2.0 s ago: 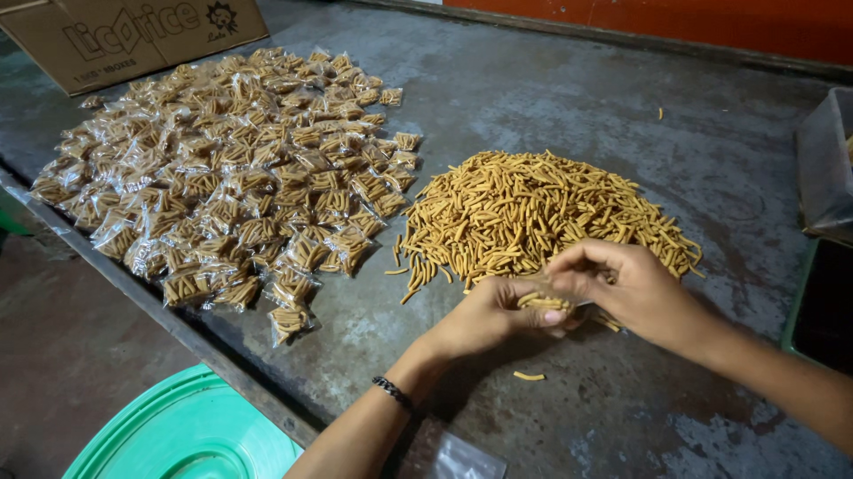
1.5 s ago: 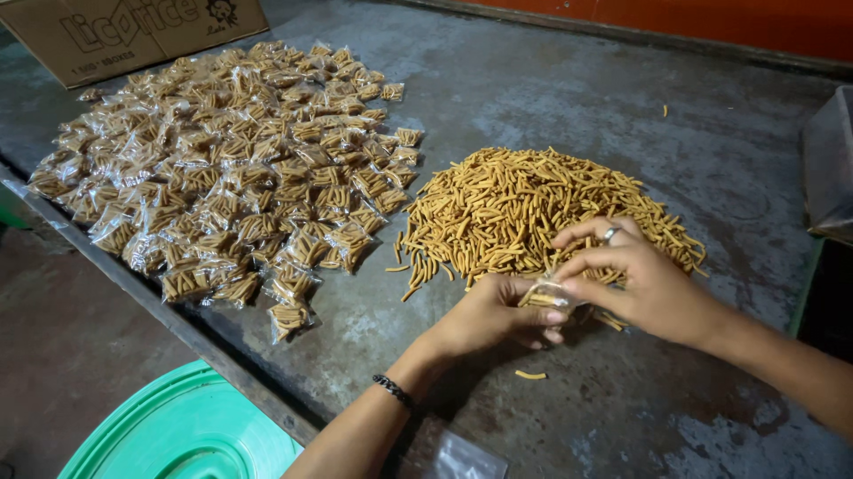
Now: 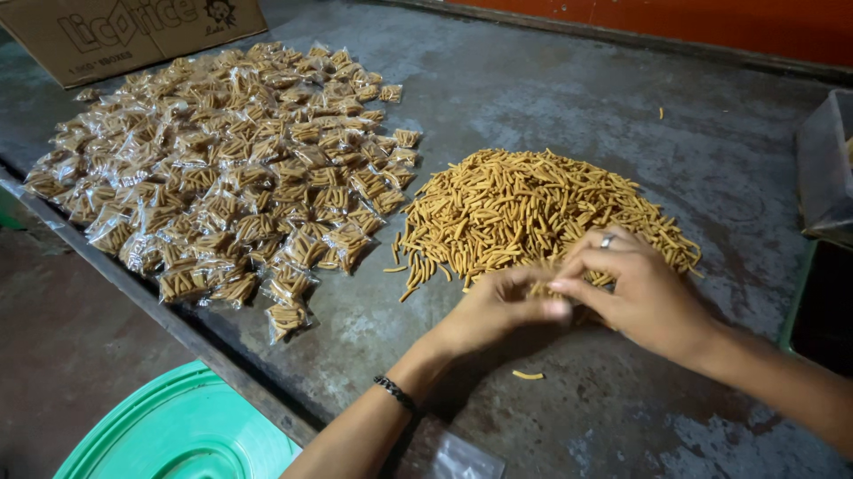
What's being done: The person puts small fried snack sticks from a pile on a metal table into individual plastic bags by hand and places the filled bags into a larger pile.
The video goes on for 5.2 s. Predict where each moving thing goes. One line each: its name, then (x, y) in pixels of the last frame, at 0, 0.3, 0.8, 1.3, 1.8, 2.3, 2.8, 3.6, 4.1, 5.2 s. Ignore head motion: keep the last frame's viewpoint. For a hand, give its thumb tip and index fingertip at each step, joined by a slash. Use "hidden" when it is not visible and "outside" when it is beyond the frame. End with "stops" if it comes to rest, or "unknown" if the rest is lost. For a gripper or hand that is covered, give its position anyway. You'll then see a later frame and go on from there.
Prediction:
small clear plastic snack bag: (546, 291) (553, 271) (558, 258) (557, 265) (548, 281) (538, 265) (539, 272) (532, 265) (502, 256) (527, 298)
small metal scoop: hidden (550, 299) (550, 299) (550, 299) (550, 299) (550, 299) (550, 299) (550, 299) (550, 299) (574, 236)
left hand: (559, 308)/(570, 286) (548, 279)/(544, 265) (543, 266)/(538, 270) (554, 280)/(546, 239) (552, 287)/(549, 248) (533, 276)/(534, 257) (536, 282)/(537, 265) (529, 290)/(532, 267) (519, 269)/(525, 258) (531, 303)/(522, 308)
right hand: (557, 292)/(560, 289) (563, 276)/(556, 269) (574, 260)/(587, 275) (557, 276)/(551, 256) (559, 281)/(548, 277) (572, 257)/(552, 270) (555, 286)/(545, 278) (576, 275)/(566, 272) (626, 336)/(631, 350) (608, 232)/(601, 228)

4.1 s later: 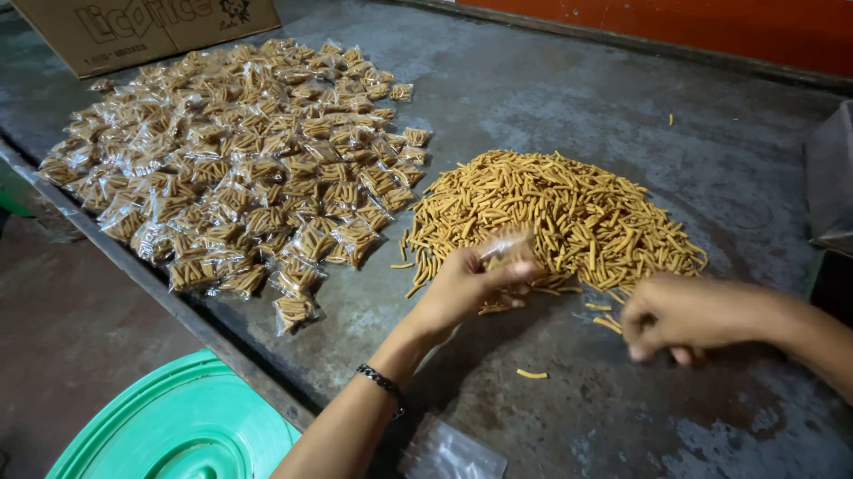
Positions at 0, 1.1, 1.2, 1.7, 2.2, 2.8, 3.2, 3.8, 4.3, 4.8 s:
small clear plastic snack bag: (509, 255) (533, 298) (531, 295) (538, 300) stops
small metal scoop: (593, 297) (586, 233) (585, 235) (558, 262) (580, 232) (586, 228) (560, 267) (598, 215) (567, 259) (579, 243)
left hand: (526, 269)/(532, 258) (537, 303)/(528, 309) (539, 309)/(539, 303) (543, 316)/(546, 307) (540, 326)/(560, 286) (539, 324)/(563, 281) (540, 324)/(550, 304) (540, 330)/(562, 294) (543, 316)/(553, 303) (540, 325)/(556, 297)
right hand: (631, 340)/(635, 353) (616, 234)/(609, 231) (614, 238)/(607, 232) (591, 263)/(582, 255) (612, 240)/(607, 229) (619, 233)/(610, 222) (591, 265)/(583, 256) (627, 222)/(624, 211) (596, 261)/(586, 250) (607, 246)/(598, 230)

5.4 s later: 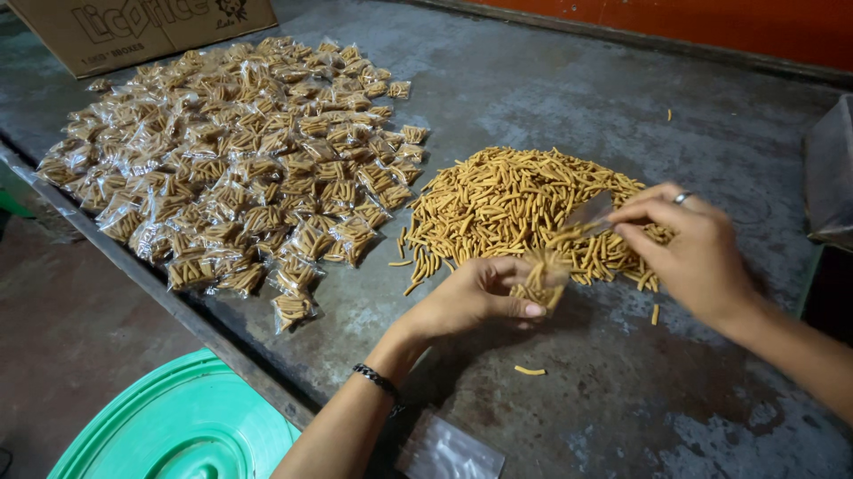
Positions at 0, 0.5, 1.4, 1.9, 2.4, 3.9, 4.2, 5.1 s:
small clear plastic snack bag: (540, 283) (541, 293) (464, 323) (457, 312) (464, 296) hidden hidden hidden
small clear plastic snack bag: hidden hidden hidden hidden hidden hidden (465, 438) (449, 359)
small metal scoop: (582, 222) hidden hidden hidden hidden hidden (594, 304) (563, 298)
left hand: (540, 316)/(556, 284) (551, 309)/(548, 291) (448, 308)/(446, 311) (445, 302)/(437, 310) (448, 303)/(433, 314) (431, 345)/(433, 325) (464, 418)/(457, 411) (437, 343)/(440, 349)
right hand: (618, 230)/(611, 218) (542, 274)/(538, 267) (474, 306)/(471, 313) (476, 303)/(478, 307) (484, 309)/(492, 325) (534, 250)/(533, 271) (627, 300)/(621, 298) (586, 353)/(583, 373)

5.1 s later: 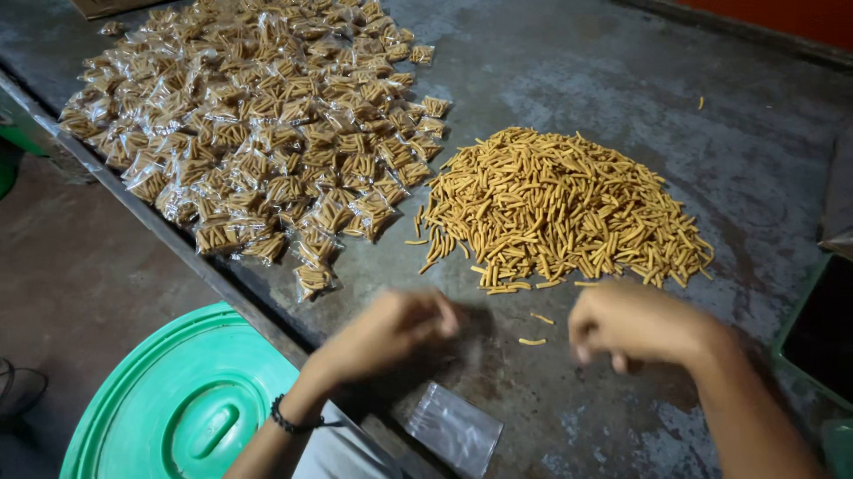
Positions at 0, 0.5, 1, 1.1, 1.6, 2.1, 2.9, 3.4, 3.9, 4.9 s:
small clear plastic snack bag: (460, 343) (482, 268) (495, 240) (501, 252) (506, 272) (508, 269) (516, 277) (524, 280) (516, 271) (530, 276)
small metal scoop: (573, 293) (544, 258) (563, 209) (558, 210) (529, 238) (532, 221) hidden hidden hidden hidden
left hand: (450, 328)/(452, 333) (473, 258)/(472, 265) (492, 223)/(496, 230) (497, 233)/(499, 234) (512, 259)/(514, 248) (511, 261)/(518, 242) (528, 290)/(527, 280) (528, 288)/(535, 275) (526, 276)/(529, 269) (532, 287)/(532, 283)
right hand: (589, 347)/(584, 364) (571, 256)/(571, 254) (595, 209)/(595, 205) (588, 212)/(586, 208) (553, 235)/(543, 232) (556, 232)/(542, 229) (535, 250)/(530, 237) (532, 255)/(527, 249) (538, 252)/(528, 249) (554, 263)/(540, 250)

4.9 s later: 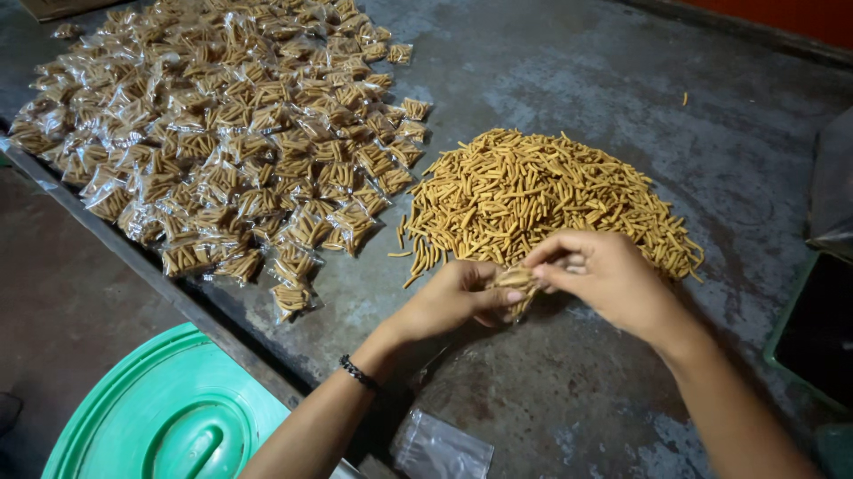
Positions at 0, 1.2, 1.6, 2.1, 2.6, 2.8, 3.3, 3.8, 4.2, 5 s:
small clear plastic snack bag: (517, 289) (514, 294) (518, 289) (514, 278) (506, 256) (510, 232) (501, 243) (509, 256) (508, 278) hidden
small metal scoop: hidden (536, 264) hidden hidden hidden hidden hidden hidden hidden (549, 287)
left hand: (519, 300)/(519, 294) (518, 302)/(525, 292) (523, 305)/(528, 281) (526, 297)/(530, 254) (501, 258)/(495, 248) (497, 248)/(493, 245) (495, 244)/(480, 243) (500, 251)/(500, 226) (486, 281)/(501, 264) (445, 370)/(445, 337)
right hand: (542, 275)/(526, 262) (545, 249)/(532, 239) (527, 264)/(524, 262) (522, 263)/(525, 271) (526, 257)/(524, 260) (518, 256)/(528, 252) (505, 266)/(521, 238) (508, 272)/(515, 236) (526, 267)/(504, 269) (577, 302)/(572, 297)

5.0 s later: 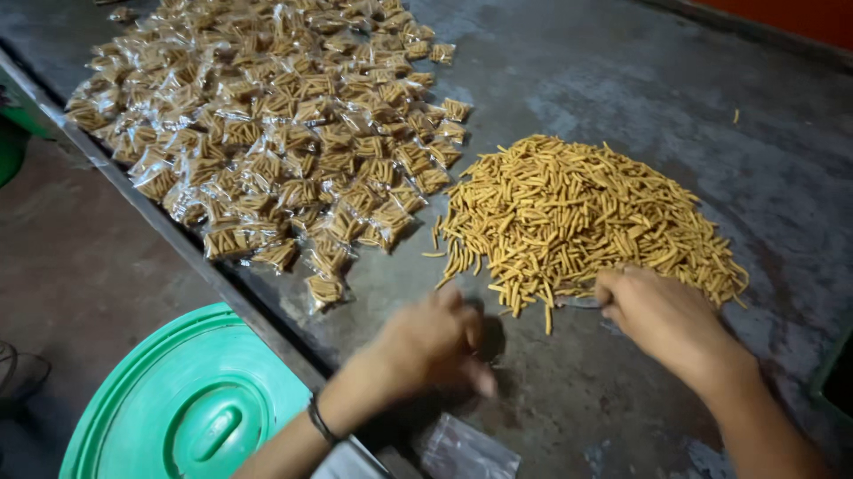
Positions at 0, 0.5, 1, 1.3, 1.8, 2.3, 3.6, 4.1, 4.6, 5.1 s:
small clear plastic snack bag: hidden (482, 299) (508, 255) (508, 257) (514, 275) (532, 298) (535, 288) (531, 281) (544, 285) (563, 308)
small metal scoop: (584, 299) (571, 301) (540, 263) (566, 245) (548, 258) (596, 258) (568, 274) hidden hidden hidden
left hand: (474, 373)/(476, 341) (469, 309)/(485, 287) (504, 254)/(506, 253) (496, 250)/(497, 251) (516, 268)/(519, 266) (533, 305)/(543, 296) (541, 301)/(546, 283) (541, 305)/(543, 287) (543, 303)/(548, 292) (506, 236)/(568, 254)
right hand: (613, 318)/(608, 311) (604, 324)/(594, 325) (548, 276)/(553, 273) (586, 252)/(588, 250) (573, 264)/(568, 263) (622, 251)/(604, 248) (582, 256)/(577, 247) (542, 278)/(543, 272) (567, 265)/(562, 268) (595, 281)/(600, 285)

